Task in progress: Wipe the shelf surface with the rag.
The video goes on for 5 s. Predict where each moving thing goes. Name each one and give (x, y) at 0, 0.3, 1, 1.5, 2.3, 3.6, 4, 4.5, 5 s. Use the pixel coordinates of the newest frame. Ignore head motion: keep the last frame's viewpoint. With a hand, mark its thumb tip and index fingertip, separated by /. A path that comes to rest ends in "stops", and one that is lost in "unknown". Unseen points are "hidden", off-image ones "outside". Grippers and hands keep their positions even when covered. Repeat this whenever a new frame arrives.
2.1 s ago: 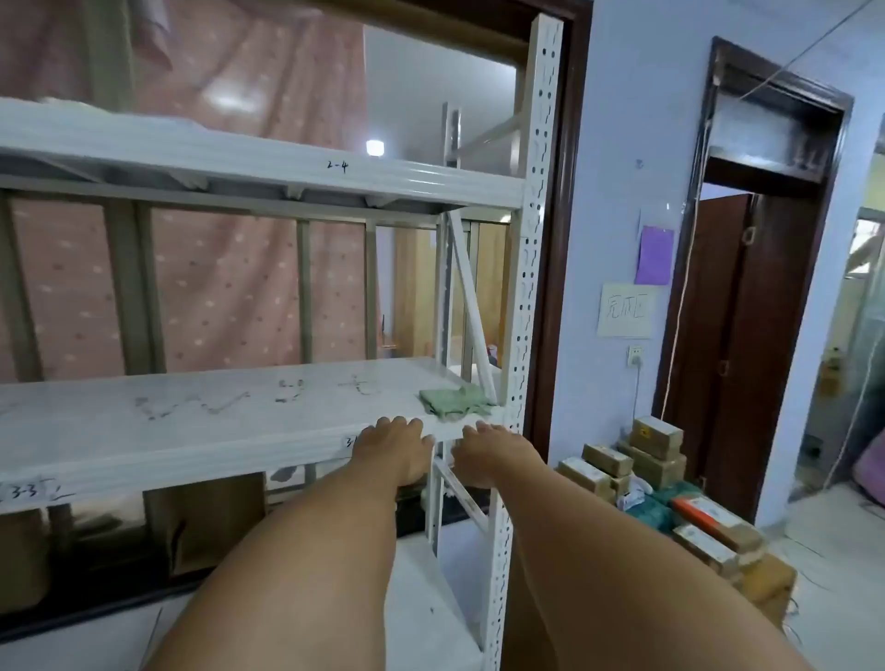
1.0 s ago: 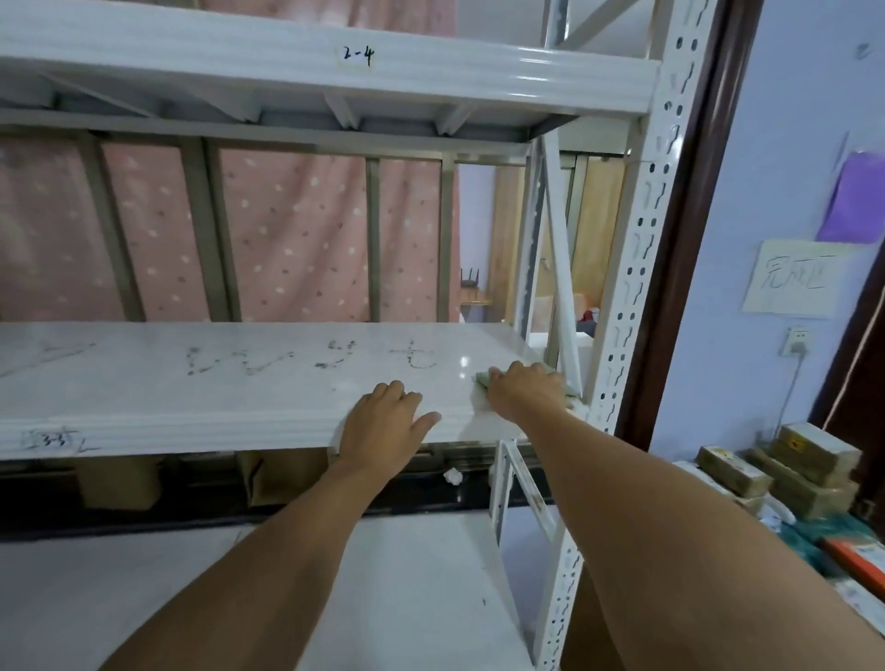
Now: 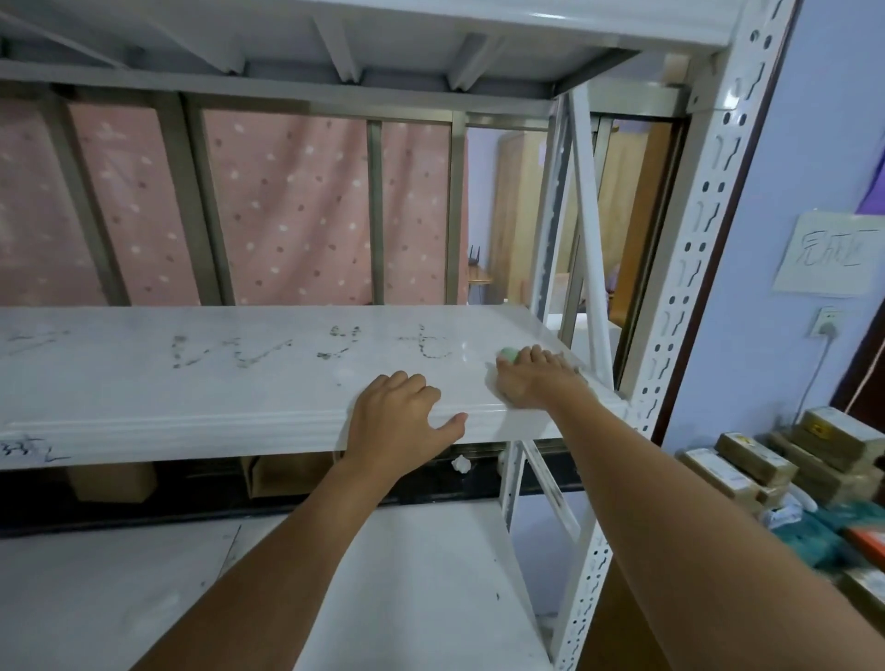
green rag: (510, 357) (469, 364) (512, 334) (476, 327) (432, 339) (409, 326) (396, 349) (389, 375) (433, 341)
left hand: (455, 410)/(426, 408) (457, 410)/(427, 411) (445, 382)/(419, 405) (438, 378)/(415, 398) (431, 385)/(409, 401) (403, 369)/(390, 395) (405, 379)/(390, 411) (374, 380)/(359, 412) (329, 369)/(314, 405)
right hand: (501, 356)/(527, 344) (460, 365)/(473, 350) (507, 331)/(527, 327) (473, 323)/(485, 318) (440, 333)/(449, 326) (416, 322)/(413, 316) (401, 349)/(392, 339) (399, 367)/(387, 356) (435, 332)/(441, 324)

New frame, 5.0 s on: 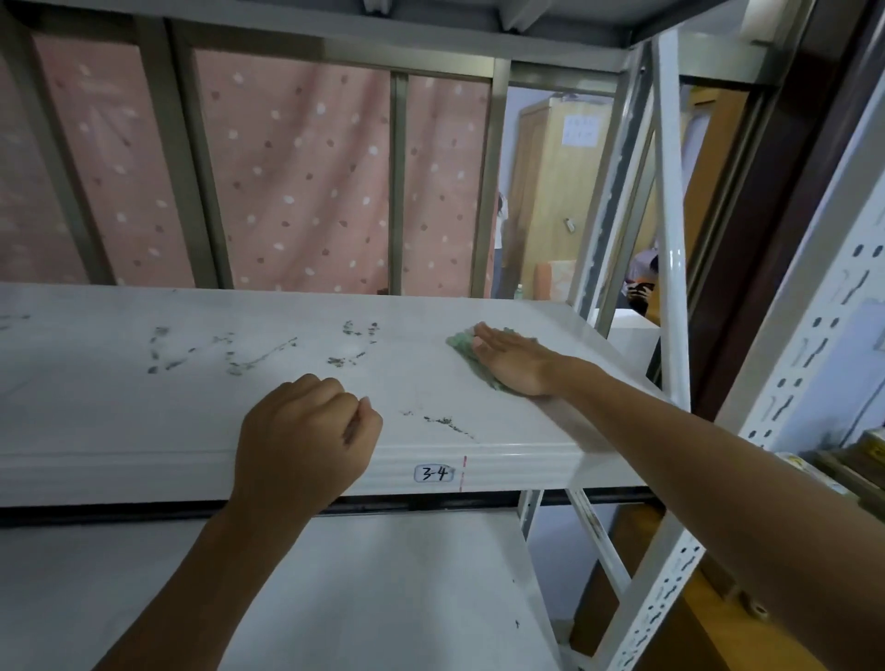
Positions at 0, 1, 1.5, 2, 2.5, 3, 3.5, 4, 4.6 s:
green rag: (470, 349) (340, 324) (316, 382) (362, 396) (392, 337) (333, 316) (239, 355) (234, 427) (286, 344)
left hand: (346, 391)/(325, 440) (313, 408)/(291, 455) unknown
right hand: (473, 338)/(477, 326) (349, 321)/(345, 314) (328, 383)/(307, 371) (335, 372)/(318, 366) (391, 319)/(384, 320) (326, 307)/(336, 306) (246, 353)/(229, 336) (222, 411)/(196, 384) (277, 332)/(279, 321)

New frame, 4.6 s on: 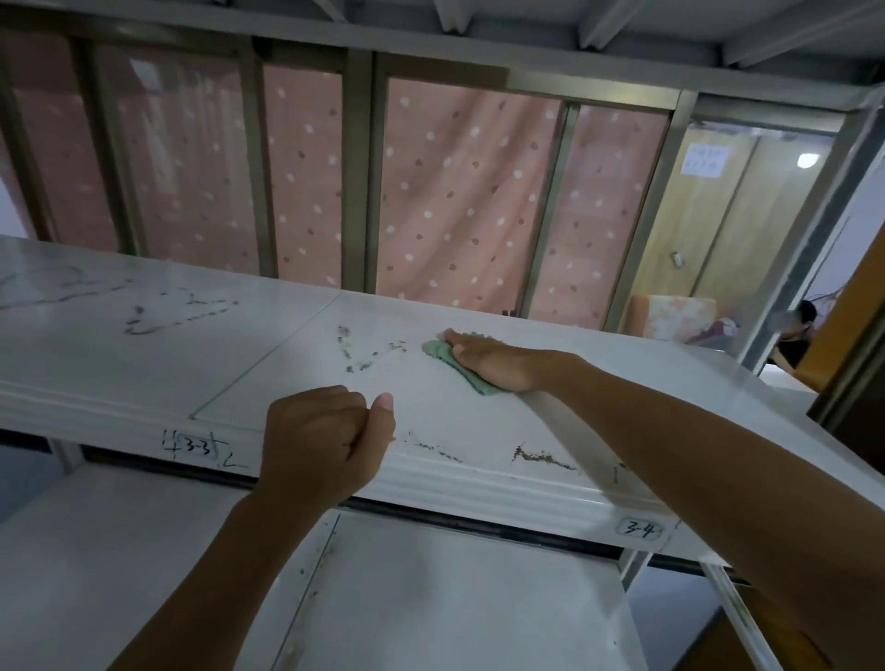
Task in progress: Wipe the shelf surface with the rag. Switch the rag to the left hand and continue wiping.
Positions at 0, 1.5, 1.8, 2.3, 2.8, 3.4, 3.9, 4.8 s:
green rag: (454, 360) (320, 408) (357, 415) (369, 403) (326, 398) (388, 395) (560, 431) (760, 562)
left hand: (374, 383)/(350, 447) (262, 397)/(300, 433) (301, 386)/(312, 382) (356, 394)/(352, 404) (326, 356)/(295, 376) (392, 363)/(389, 363) (576, 405)/(551, 393) (763, 577)/(806, 518)
right hand: (452, 348)/(445, 336) (308, 399)/(291, 378) (337, 394)/(307, 392) (512, 367)/(487, 368) (634, 382)/(601, 373) (791, 393)/(724, 396) (778, 392)/(708, 414) (805, 390)/(731, 413)

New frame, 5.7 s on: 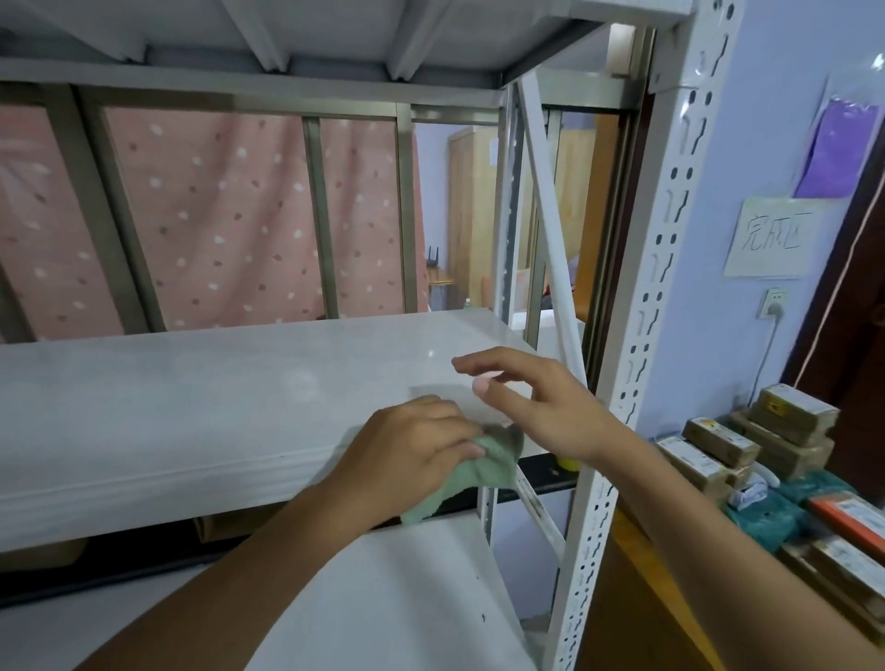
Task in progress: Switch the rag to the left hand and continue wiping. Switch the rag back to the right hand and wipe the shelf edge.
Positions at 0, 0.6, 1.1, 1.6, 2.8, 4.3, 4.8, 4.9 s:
green rag: (473, 468) (510, 432) (534, 385) hidden (347, 435) (440, 340) (445, 309) (432, 317)
left hand: (477, 442)/(479, 438) (515, 436)/(522, 383) (524, 369)/(532, 342) (464, 388)/(470, 383) (326, 440)/(319, 452) (337, 401)/(327, 417) (338, 390)/(328, 413) (334, 390)/(316, 420)
right hand: (475, 374)/(456, 365) (524, 398)/(517, 371) (521, 326)/(544, 321) (559, 346)/(569, 327) (337, 414)/(340, 403) (433, 333)/(450, 332) (447, 306)/(457, 302) (410, 312)/(420, 306)

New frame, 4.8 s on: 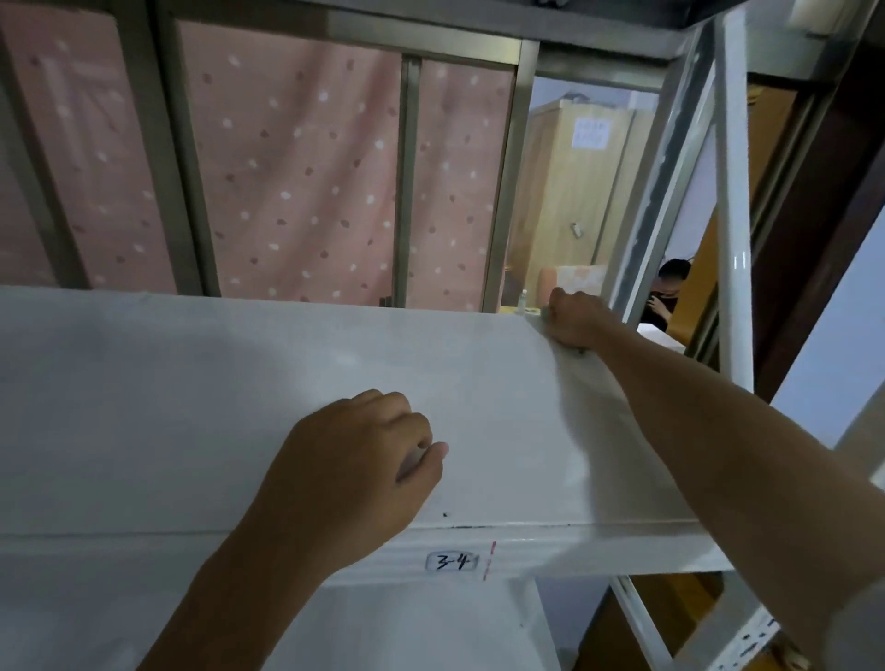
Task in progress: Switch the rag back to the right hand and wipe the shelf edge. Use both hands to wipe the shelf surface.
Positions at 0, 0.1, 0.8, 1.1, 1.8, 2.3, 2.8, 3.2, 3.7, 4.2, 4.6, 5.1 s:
green rag: (545, 317) (531, 326) (363, 436) (350, 469) (49, 468) outside outside (199, 430) (386, 337) (142, 309) (27, 371) outside
left hand: (438, 441)/(415, 464) (431, 437)/(397, 471) (290, 515)/(276, 536) (262, 544)/(277, 524) outside outside outside outside (53, 417)/(23, 472) outside outside outside
right hand: (550, 314)/(560, 309) (503, 316)/(514, 308) (391, 441)/(389, 437) (380, 469)/(378, 467) (66, 493)/(89, 455) outside outside (181, 391)/(190, 395) (376, 311)/(393, 308) (150, 309)/(169, 302) outside outside

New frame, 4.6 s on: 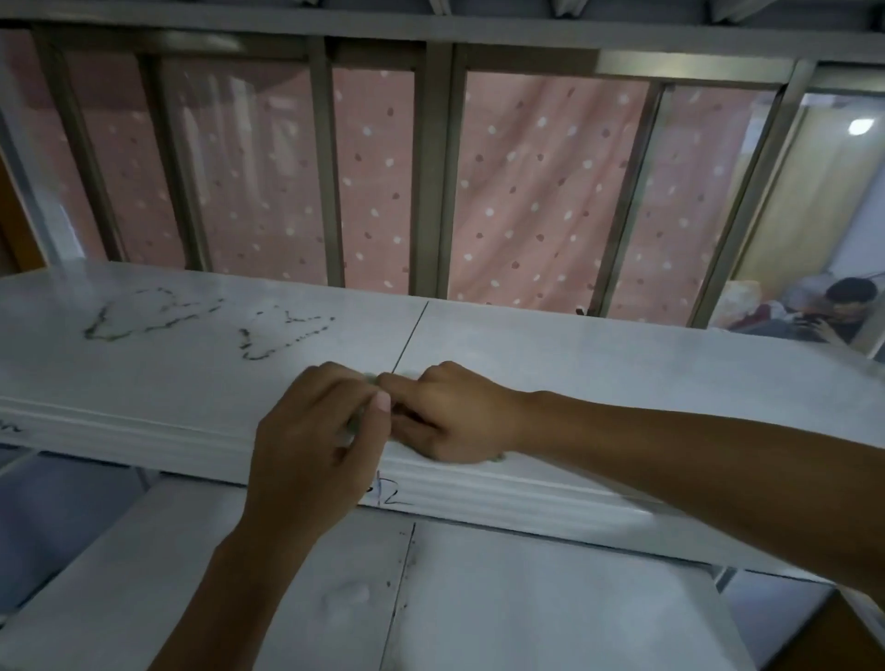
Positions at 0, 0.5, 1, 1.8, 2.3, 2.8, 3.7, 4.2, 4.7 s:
green rag: (424, 357) (366, 466) (414, 468) (343, 424) (336, 406) (305, 408) (373, 345) (358, 300) (273, 322)
left hand: (365, 389)/(367, 414) (387, 475)/(402, 446) (406, 476)/(413, 474) (171, 434)/(163, 429) (164, 432)/(161, 433) (125, 428)/(133, 417) (91, 382)/(103, 404) (115, 393)/(108, 412) (109, 395)/(110, 410)
right hand: (389, 413)/(390, 399) (408, 470)/(408, 452) (417, 486)/(432, 460) (364, 405)/(372, 398) (358, 398)/(351, 406) (318, 373)/(334, 367) (369, 333)/(395, 327) (358, 297)/(372, 292) (285, 323)/(289, 321)

